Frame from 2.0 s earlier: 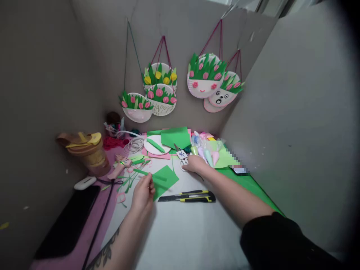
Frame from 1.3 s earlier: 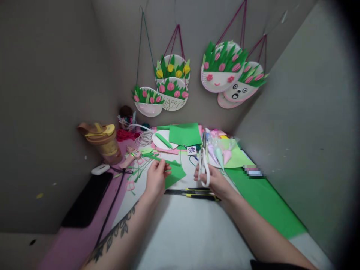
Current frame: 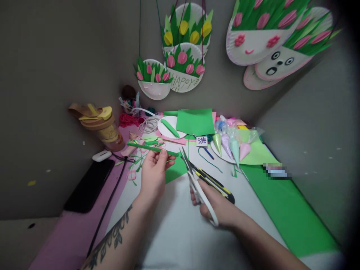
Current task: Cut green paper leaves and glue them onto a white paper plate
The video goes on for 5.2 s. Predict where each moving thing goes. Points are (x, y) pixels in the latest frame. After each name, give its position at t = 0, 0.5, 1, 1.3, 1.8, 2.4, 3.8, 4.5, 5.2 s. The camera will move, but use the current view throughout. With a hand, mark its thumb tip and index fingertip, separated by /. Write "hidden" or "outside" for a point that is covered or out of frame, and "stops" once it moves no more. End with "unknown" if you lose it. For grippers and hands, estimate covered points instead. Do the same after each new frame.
narrow green paper strip (leaf): (154, 149) (155, 148) (155, 149) (155, 149) (155, 148) (157, 147) (157, 146) (165, 146) (168, 148)
left hand: (167, 149)/(165, 152) (176, 157)/(167, 152) (176, 160)/(166, 153) (175, 160)/(166, 153) (176, 160)/(167, 153) (175, 158)/(166, 155) (167, 153)/(156, 149) (173, 157)/(171, 164) (175, 158)/(173, 164)
right hand: (200, 211)/(194, 195) (200, 214)/(194, 200) (200, 214)/(194, 201) (201, 214)/(193, 201) (199, 213)/(194, 200) (198, 211)/(195, 200) (202, 210)/(201, 202) (203, 211)/(201, 201) (203, 209)/(201, 199)

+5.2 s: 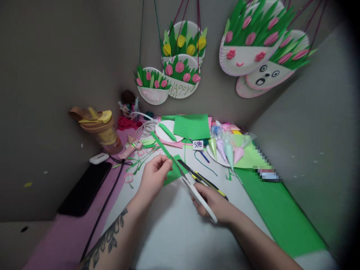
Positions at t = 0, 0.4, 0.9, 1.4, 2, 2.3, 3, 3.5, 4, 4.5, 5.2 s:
narrow green paper strip (leaf): (165, 151) (168, 152) (168, 153) (170, 155) (171, 156) (171, 160) (174, 162) (175, 166) (178, 168) (178, 169) (181, 173)

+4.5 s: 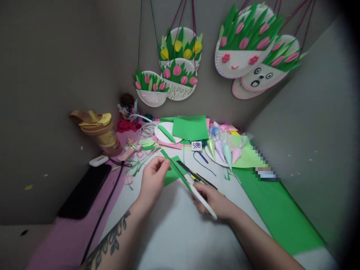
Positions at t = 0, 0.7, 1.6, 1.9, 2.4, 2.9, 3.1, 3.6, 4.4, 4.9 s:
white-handled scissors: (191, 187) (192, 186) (191, 186) (191, 186) (198, 176) (204, 169) (212, 169) stops
narrow green paper strip (leaf): (177, 170) (180, 174) (181, 182) (180, 184) (181, 184) (184, 180) (188, 184) (193, 184) (193, 187) (190, 184)
left hand: (169, 161)/(168, 168) (172, 163)/(171, 170) (174, 166)/(172, 173) (174, 167)/(171, 174) (174, 166)/(170, 173) (178, 165)/(171, 172) (185, 169)/(179, 175) (198, 180)/(192, 179) (197, 182)/(189, 186) (189, 176)/(180, 185)
right hand: (199, 211)/(198, 201) (198, 209)/(197, 200) (199, 209)/(197, 200) (200, 210)/(198, 200) (200, 196)/(200, 189) (211, 171)/(206, 169) (192, 188)/(189, 189) (190, 189)/(194, 194) stops

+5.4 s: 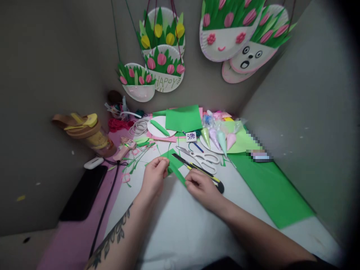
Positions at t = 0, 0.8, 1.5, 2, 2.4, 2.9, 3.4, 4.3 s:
narrow green paper strip (leaf): (178, 174) (186, 175) (172, 163) (184, 170) (183, 168) (191, 169) (187, 160) (181, 174)
left hand: (169, 160)/(167, 164) (185, 167)/(176, 176) (164, 154)/(155, 162) (190, 172)/(180, 178) (187, 170)/(186, 174) (186, 170)/(183, 177) (184, 167)/(181, 164) (175, 163)/(168, 167)
right hand: (188, 182)/(190, 188) (187, 177)/(190, 182) (195, 172)/(196, 176) (189, 174)/(190, 179) (192, 173)/(190, 177) (202, 165)/(198, 167) (197, 170)/(200, 174) (186, 181)/(190, 183)

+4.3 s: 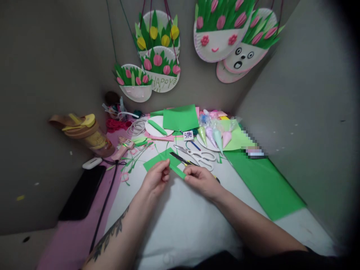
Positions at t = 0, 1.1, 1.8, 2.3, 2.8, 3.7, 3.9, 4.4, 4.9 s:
narrow green paper strip (leaf): (178, 171) (176, 162) (157, 129) stops
small green paper sheet: (159, 160) (159, 160) (159, 160) (159, 160) (166, 162) (160, 163) (160, 163) (161, 160) (164, 150)
left hand: (172, 161)/(165, 165) (154, 151)/(152, 154) (143, 149)/(142, 152) (154, 156)/(155, 154) (159, 169)/(166, 166) (165, 174)/(166, 171) (162, 172)/(165, 171) (163, 171)/(164, 173) (158, 165)/(160, 168)
right hand: (182, 178)/(187, 180) (188, 171)/(190, 175) (165, 133)/(165, 133) (182, 159)/(182, 155) (188, 170)/(184, 165) (157, 149)/(150, 148) (175, 157)/(167, 161) (181, 170)/(172, 170) (182, 165)/(179, 156)

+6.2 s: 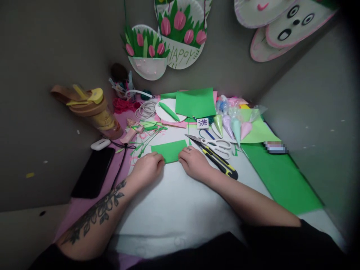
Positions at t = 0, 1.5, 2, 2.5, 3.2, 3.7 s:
left hand: (161, 161)/(162, 165) (162, 158)/(161, 163) (160, 160)/(162, 159) (167, 164)/(167, 166) (148, 159)/(150, 163) (163, 170)/(168, 164)
right hand: (180, 158)/(180, 161) (180, 156)/(180, 158) (181, 155)/(181, 155) (176, 163)/(172, 164) (198, 155)/(191, 156) (182, 169)/(170, 161)

